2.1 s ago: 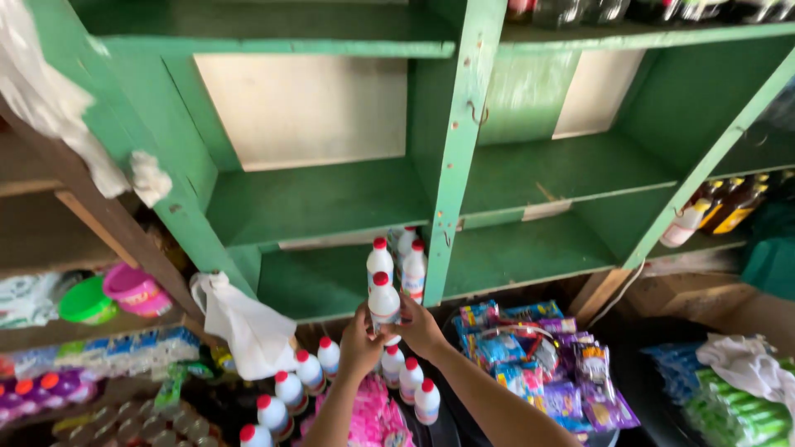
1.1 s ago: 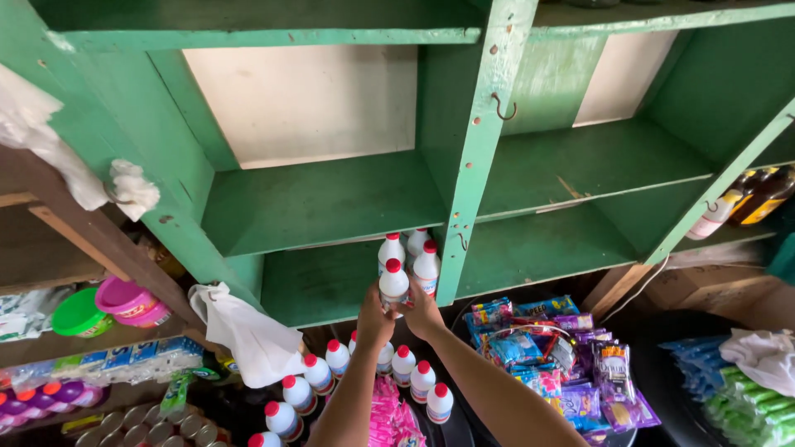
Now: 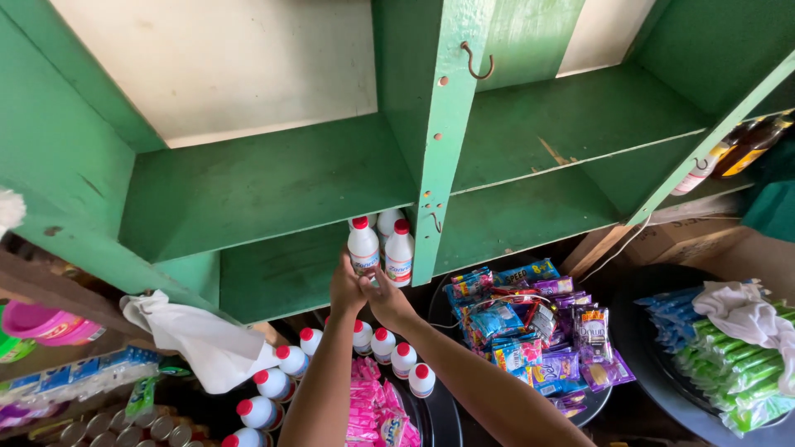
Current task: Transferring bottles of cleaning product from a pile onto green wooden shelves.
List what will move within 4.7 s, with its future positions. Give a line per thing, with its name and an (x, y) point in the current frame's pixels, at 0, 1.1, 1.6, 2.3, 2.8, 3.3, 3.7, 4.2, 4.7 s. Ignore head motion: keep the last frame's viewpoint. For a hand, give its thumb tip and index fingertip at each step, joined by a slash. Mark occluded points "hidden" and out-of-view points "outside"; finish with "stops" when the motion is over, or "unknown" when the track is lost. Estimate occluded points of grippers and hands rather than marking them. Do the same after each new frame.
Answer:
white red-capped bleach bottle: hidden outside outside outside (347, 415) (353, 319) (365, 278) (366, 272) (365, 258)
left hand: (377, 270)/(356, 246) outside/(363, 430) outside outside/(350, 434) outside/(338, 400) (365, 346)/(343, 308) (376, 297)/(353, 267) (369, 296)/(352, 263) (375, 281)/(351, 255)
right hand: (361, 280)/(369, 269) outside/(387, 446) outside outside/(392, 432) (354, 441)/(365, 391) (359, 343)/(373, 303) (370, 300)/(379, 263) (368, 296)/(380, 261) (372, 295)/(384, 270)

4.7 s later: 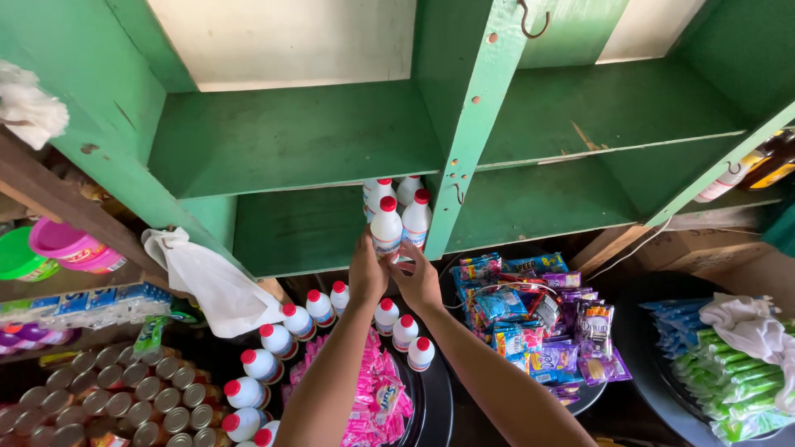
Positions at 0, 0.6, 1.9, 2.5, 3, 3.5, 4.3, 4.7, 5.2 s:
white red-capped bleach bottle: hidden hidden outside (379, 440) (362, 371) (359, 334) (394, 256) (396, 245) (400, 240)
left hand: (393, 251)/(372, 223) (391, 261)/(362, 232) outside (369, 431)/(359, 412) (357, 413)/(350, 379) (368, 371)/(363, 337) (409, 286)/(383, 254) (409, 270)/(383, 243) (410, 263)/(386, 235)
right hand: (389, 265)/(403, 242) (395, 296)/(405, 265) outside outside/(398, 426) (363, 421)/(369, 381) (375, 369)/(382, 342) (406, 289)/(409, 263) (409, 273)/(413, 248) (406, 267)/(415, 245)

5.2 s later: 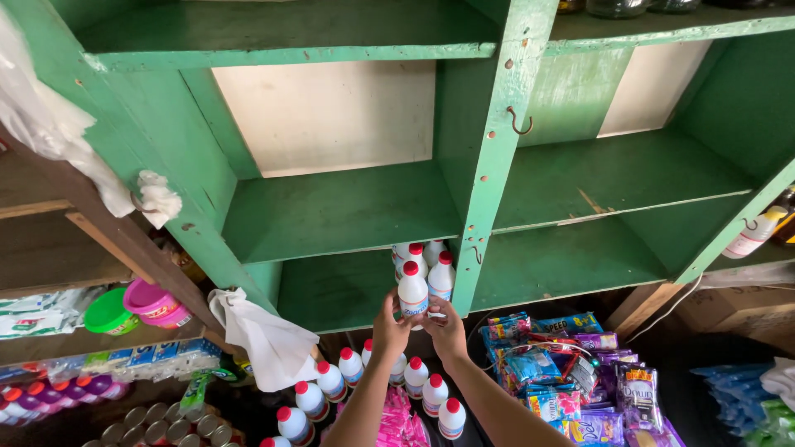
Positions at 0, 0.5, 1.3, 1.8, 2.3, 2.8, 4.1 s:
left hand: (423, 316)/(401, 289) (420, 313)/(399, 286) (423, 308)/(400, 288) (420, 309)/(401, 287) (396, 347)/(385, 329) outside outside
right hand: (419, 319)/(428, 299) (421, 317)/(427, 313) (423, 316)/(419, 323) (423, 321)/(415, 330) (440, 365)/(435, 373) outside outside

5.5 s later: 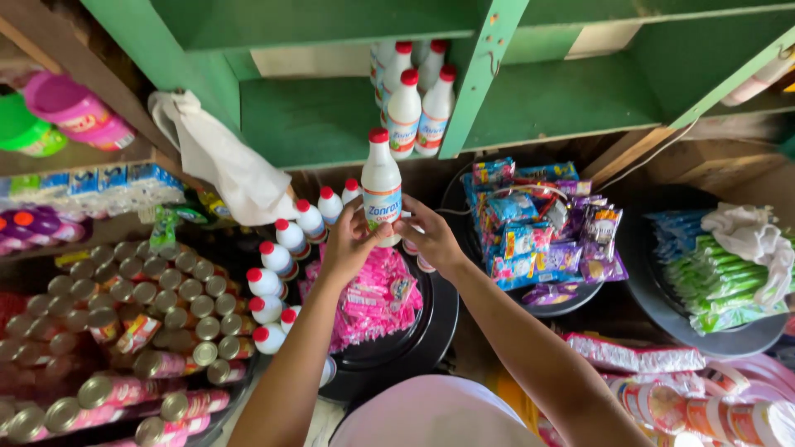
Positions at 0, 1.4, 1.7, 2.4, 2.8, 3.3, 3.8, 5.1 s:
white red-capped bleach bottle: (381, 189) (373, 134) (377, 136) (380, 110) stops
white red-capped bleach bottle: hidden hidden hidden hidden hidden (284, 323) (284, 312) (387, 231)
left hand: (388, 228)/(369, 195) (381, 157)/(355, 131) (383, 160)/(357, 131) (366, 237)/(362, 216) (324, 321)/(320, 309) (292, 325)/(281, 305) (296, 308)/(287, 295) (392, 265)/(377, 228)
right hand: (396, 225)/(397, 195) (380, 169)/(383, 156) (379, 178)/(386, 160) (376, 245)/(371, 229) (348, 312)/(340, 305) (316, 336)/(313, 329) (315, 324)/(313, 301) (387, 267)/(393, 236)

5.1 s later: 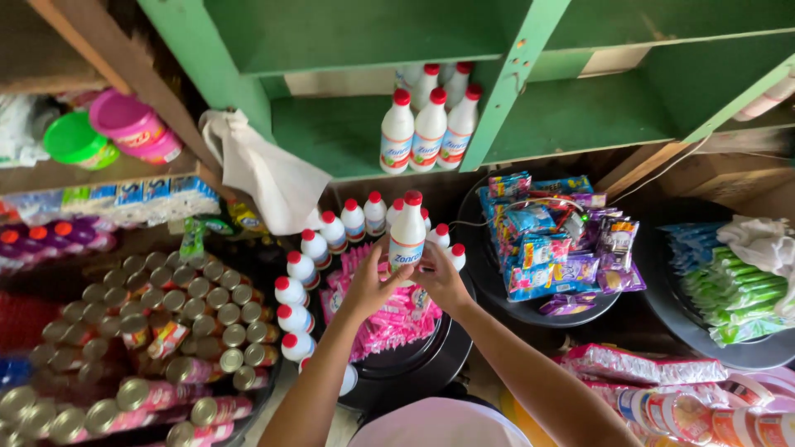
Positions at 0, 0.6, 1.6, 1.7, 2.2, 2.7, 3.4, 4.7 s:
white red-capped bleach bottle: (406, 236) (425, 184) (399, 136) (394, 135) (397, 129) (396, 125) (399, 114) (399, 114)
white red-capped bleach bottle: (347, 379) (347, 379) (347, 379) (347, 379) (347, 379) (347, 379) (347, 379) (369, 332)
left hand: (411, 269)/(396, 234) (431, 211)/(412, 179) (409, 160)/(387, 131) (405, 161)/(383, 135) (404, 154)/(382, 128) (405, 159)/(378, 132) (350, 302)/(344, 284) (374, 345)/(349, 290)
right hand: (405, 272)/(411, 241) (421, 218)/(433, 187) (402, 163)/(417, 136) (399, 161)/(414, 138) (401, 154)/(409, 155) (405, 164)/(411, 157) (382, 300)/(377, 288) (354, 325)/(353, 305)

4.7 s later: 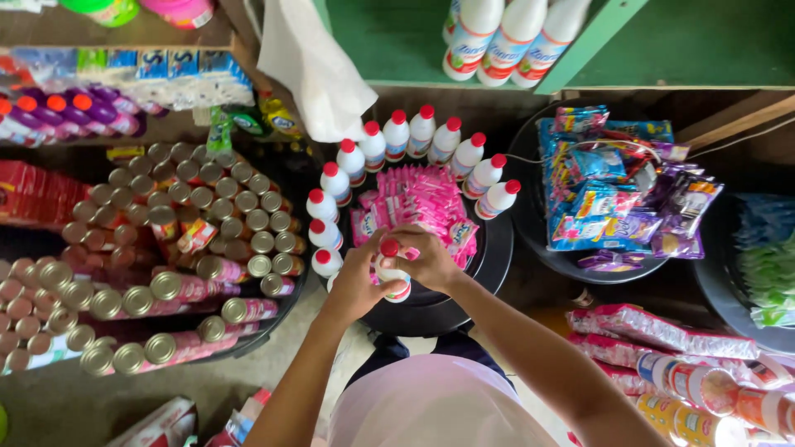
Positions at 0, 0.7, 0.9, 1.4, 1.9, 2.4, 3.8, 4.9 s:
white red-capped bleach bottle: (393, 269) (462, 180) (472, 143) (474, 94) (464, 69) (460, 52) stops
left hand: (401, 289)/(382, 228) (476, 219)/(453, 171) (489, 179)/(462, 131) (484, 131)/(461, 84) (478, 97)/(456, 48) (472, 76)/(449, 35) (437, 107)/(428, 77) (339, 316)/(321, 285)
right hand: (383, 266)/(384, 244) (491, 179)/(487, 154) (505, 173)/(501, 149) (488, 145)/(503, 107) (474, 100)/(494, 71) (477, 78)/(489, 76) (465, 113)/(482, 113) (332, 301)/(321, 282)

